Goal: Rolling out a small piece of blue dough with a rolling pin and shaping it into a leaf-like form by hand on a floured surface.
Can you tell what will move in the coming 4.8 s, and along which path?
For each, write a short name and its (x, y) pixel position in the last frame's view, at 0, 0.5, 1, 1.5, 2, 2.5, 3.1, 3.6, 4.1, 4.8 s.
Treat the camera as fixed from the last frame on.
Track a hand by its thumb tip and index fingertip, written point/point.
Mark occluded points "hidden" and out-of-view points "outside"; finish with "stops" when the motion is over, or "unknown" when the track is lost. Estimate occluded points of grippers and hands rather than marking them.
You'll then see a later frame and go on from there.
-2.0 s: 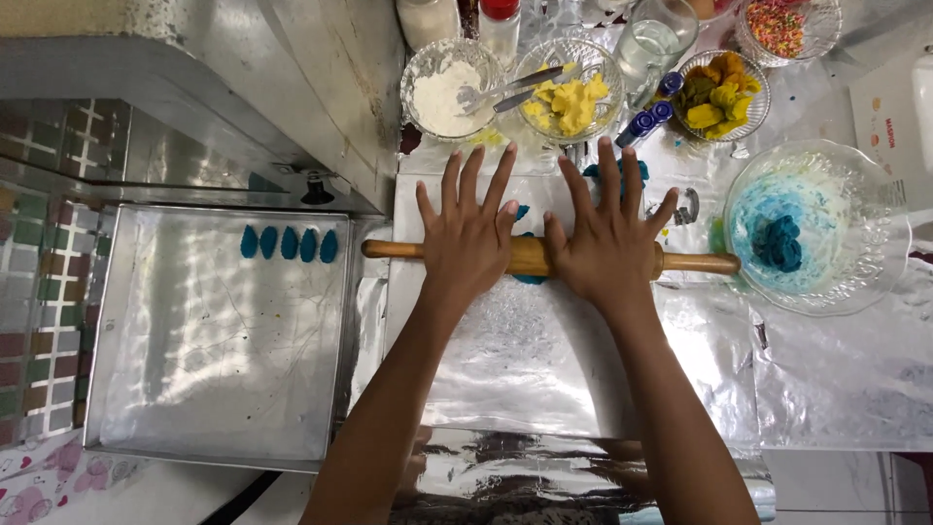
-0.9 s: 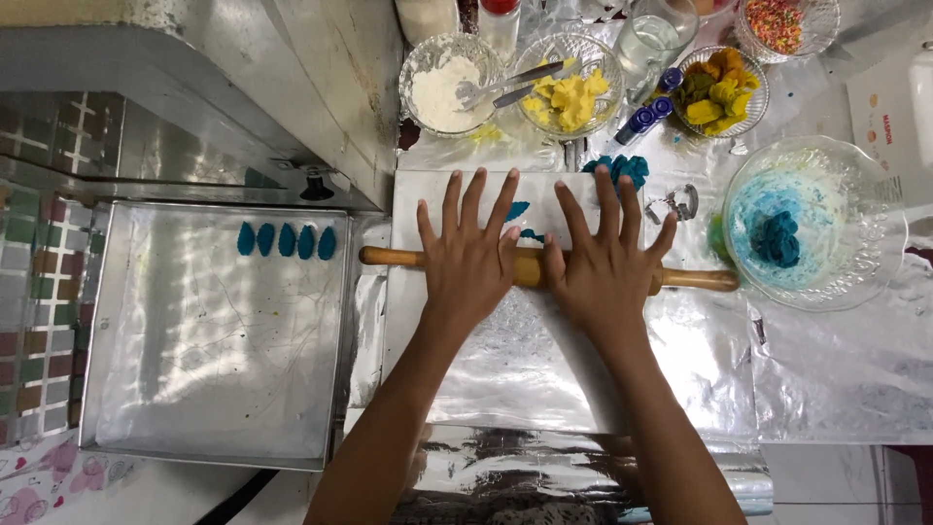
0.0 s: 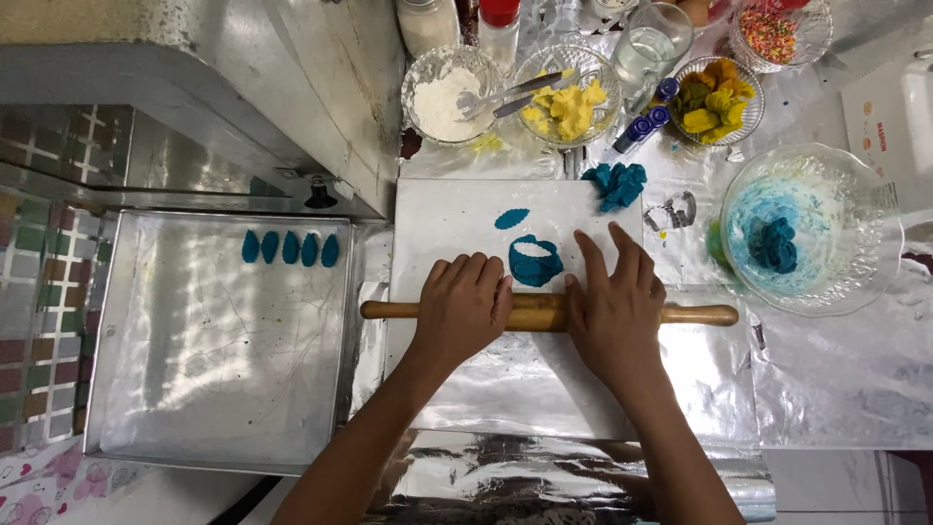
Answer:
small piece of blue dough: (535, 264) (544, 261) (537, 255) (536, 253) (534, 253) (533, 237) (588, 205) (579, 193) stops
blue dough leaf: hidden hidden hidden hidden hidden hidden (532, 253) (537, 247) (538, 240) (540, 231)
metal leaf-shaped cutter: hidden hidden hidden hidden hidden hidden (532, 257) hidden hidden (547, 226)
left hand: (510, 279)/(495, 285) (532, 270)/(537, 257) (530, 265)/(531, 254) (529, 269)/(531, 233) (533, 252)/(537, 236) (526, 225)/(526, 219) (538, 263)/(532, 233) (534, 247)/(535, 229) (535, 238)/(536, 233) (538, 248)/(535, 219)
right hand: (571, 278)/(578, 235) (564, 264)/(562, 255) (558, 253)/(558, 246) (557, 244)/(563, 232) (544, 248)/(545, 236) (561, 223)/(541, 223) (582, 218)/(591, 189) (542, 240)/(543, 221) (543, 242)/(543, 227) (553, 226)/(552, 217)

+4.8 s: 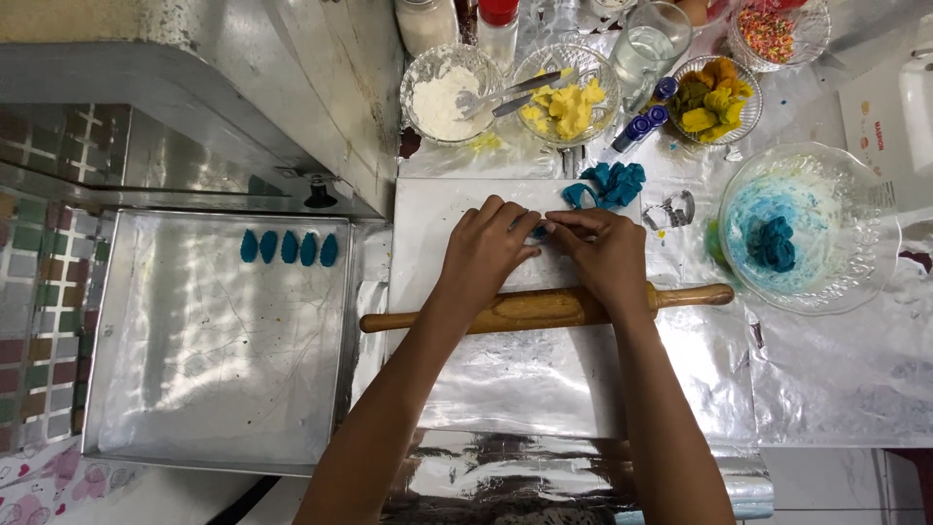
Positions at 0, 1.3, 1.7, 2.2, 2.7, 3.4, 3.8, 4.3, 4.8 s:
blue dough leaf: (538, 230) (299, 256) (201, 251) (229, 247) stops
blue dough leaf: (514, 215) (514, 215) (514, 215) (514, 215) (514, 215) (514, 215) (514, 219) (318, 264) (205, 239)
metal leaf-shaped cutter: (545, 226) (581, 227) (580, 228) (580, 229) (579, 229) (579, 229) (578, 229) (576, 245) (575, 260)
left hand: (536, 247)/(533, 219) (290, 278)/(290, 258) (195, 254)/(184, 235) (225, 245)/(227, 231) (225, 238)/(219, 228) (471, 232)/(474, 221) (505, 230)/(507, 219) (309, 281)/(315, 261) (198, 242)/(194, 235)
right hand: (551, 225)/(550, 217) (574, 229)/(558, 228) (571, 231)/(553, 226) (569, 233)/(553, 226) (569, 233)/(550, 226) (566, 231)/(551, 229) (565, 228)/(551, 227) (570, 228)/(568, 217) (590, 214)/(647, 156)

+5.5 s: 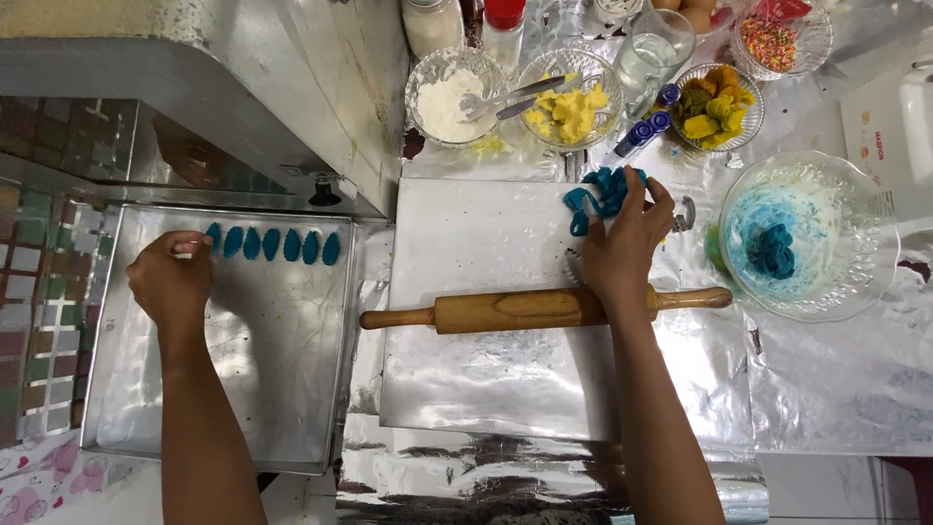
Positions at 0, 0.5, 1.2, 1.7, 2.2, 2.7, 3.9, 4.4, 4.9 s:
small piece of blue dough: (577, 203) (577, 203) (588, 204) (554, 193) (533, 185) hidden hidden hidden hidden
clump of blue dough scraps: (611, 190) (614, 189) (609, 193) (598, 189) (604, 210) (617, 205) (633, 200) (634, 214) (634, 214)
left hand: (204, 239)/(201, 239) (299, 273)/(300, 271) (575, 220)/(580, 199) (551, 195)/(552, 191) (547, 170)/(537, 195) (594, 161)/(591, 175) (523, 167)/(533, 213) (520, 169)/(528, 220) (608, 266)/(598, 168)
right hand: (599, 224)/(627, 172) (609, 218)/(623, 187) (595, 223)/(608, 206) (607, 212)/(639, 183) (590, 211)/(630, 183) (630, 201)/(627, 195) (615, 199)/(632, 173) (595, 178)/(569, 159) (585, 202)/(576, 170)

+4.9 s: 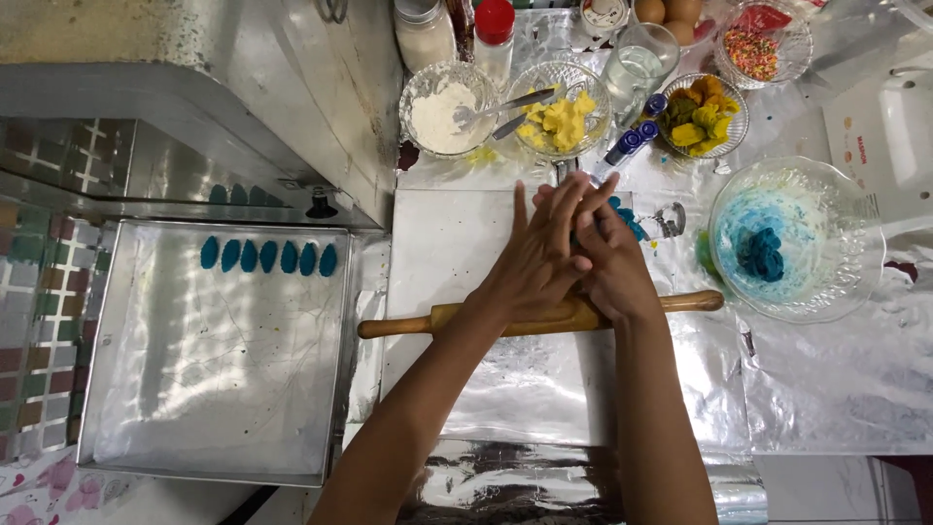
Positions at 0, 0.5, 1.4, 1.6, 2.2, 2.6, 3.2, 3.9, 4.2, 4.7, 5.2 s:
small piece of blue dough: hidden hidden (520, 196) (532, 198) (567, 206) (590, 211) (580, 215) (616, 231) (632, 238) (585, 227) hidden
left hand: (600, 272)/(589, 176) (535, 240)/(544, 191) (515, 201)/(536, 184) (516, 206)/(515, 246) (576, 236)/(567, 226) (578, 245)/(570, 167) (533, 221)/(539, 169) (534, 216)/(540, 171) (535, 218)/(542, 172) (527, 216)/(531, 171) (565, 220)/(568, 188)
right hand: (577, 210)/(567, 179) (682, 210)/(643, 257) (629, 199)/(603, 192) (570, 213)/(555, 223) (571, 208)/(541, 225) (584, 210)/(575, 188) (620, 198)/(569, 191) (656, 209)/(641, 253) (648, 203)/(628, 247) (586, 204)/(577, 210) (661, 207)/(637, 252)

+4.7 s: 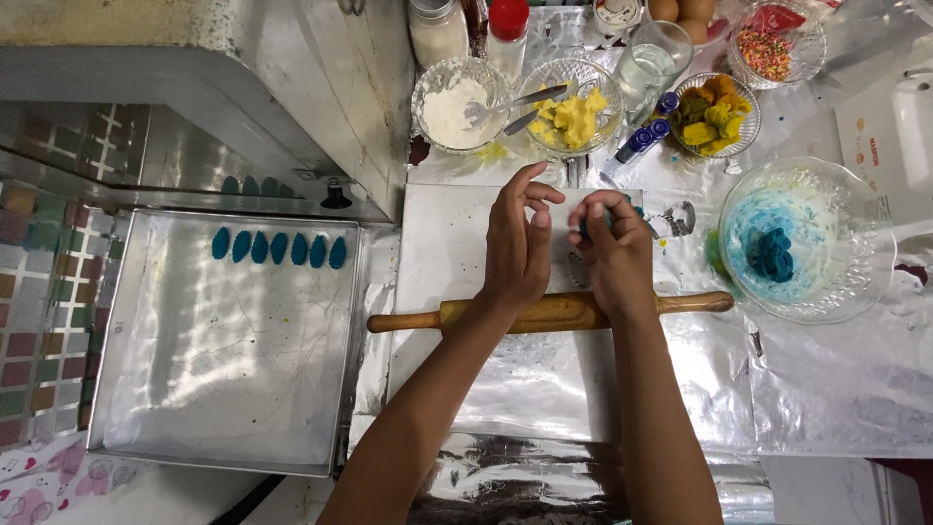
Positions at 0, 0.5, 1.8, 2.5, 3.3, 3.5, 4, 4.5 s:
small piece of blue dough: (595, 223) hidden (554, 214) (599, 207) (599, 214) (598, 213) (593, 210) (588, 208)
left hand: (539, 211)/(544, 166) (576, 215)/(580, 184) (571, 225)/(572, 218) (550, 215)/(544, 151) (547, 210)/(545, 165) stops
right hand: (597, 201)/(588, 207) (672, 205)/(647, 249) (574, 218)/(541, 219) (599, 206)/(578, 192) (616, 196)/(596, 192) (592, 194)/(587, 205) (675, 207)/(656, 255) (587, 208)/(586, 180)

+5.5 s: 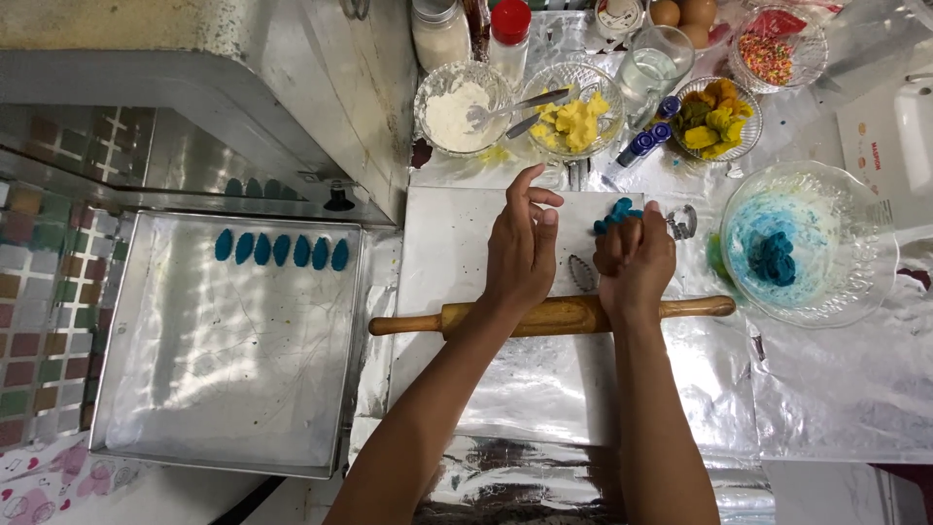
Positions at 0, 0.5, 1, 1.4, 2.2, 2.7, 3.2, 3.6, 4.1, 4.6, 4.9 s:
small piece of blue dough: (605, 206) (614, 203) (616, 223) (617, 239) (607, 207) (612, 214) (616, 221) (621, 225) (629, 224) (637, 222) (624, 242)
right hand: (663, 201)/(639, 258) (626, 200)/(587, 183) (600, 202)/(596, 179) (664, 198)/(601, 219) (608, 205)/(623, 177) (703, 215)/(636, 240) (634, 211)/(628, 204) (642, 195)/(611, 212) (669, 209)/(646, 254) (620, 191)/(606, 210) (677, 194)/(622, 237)

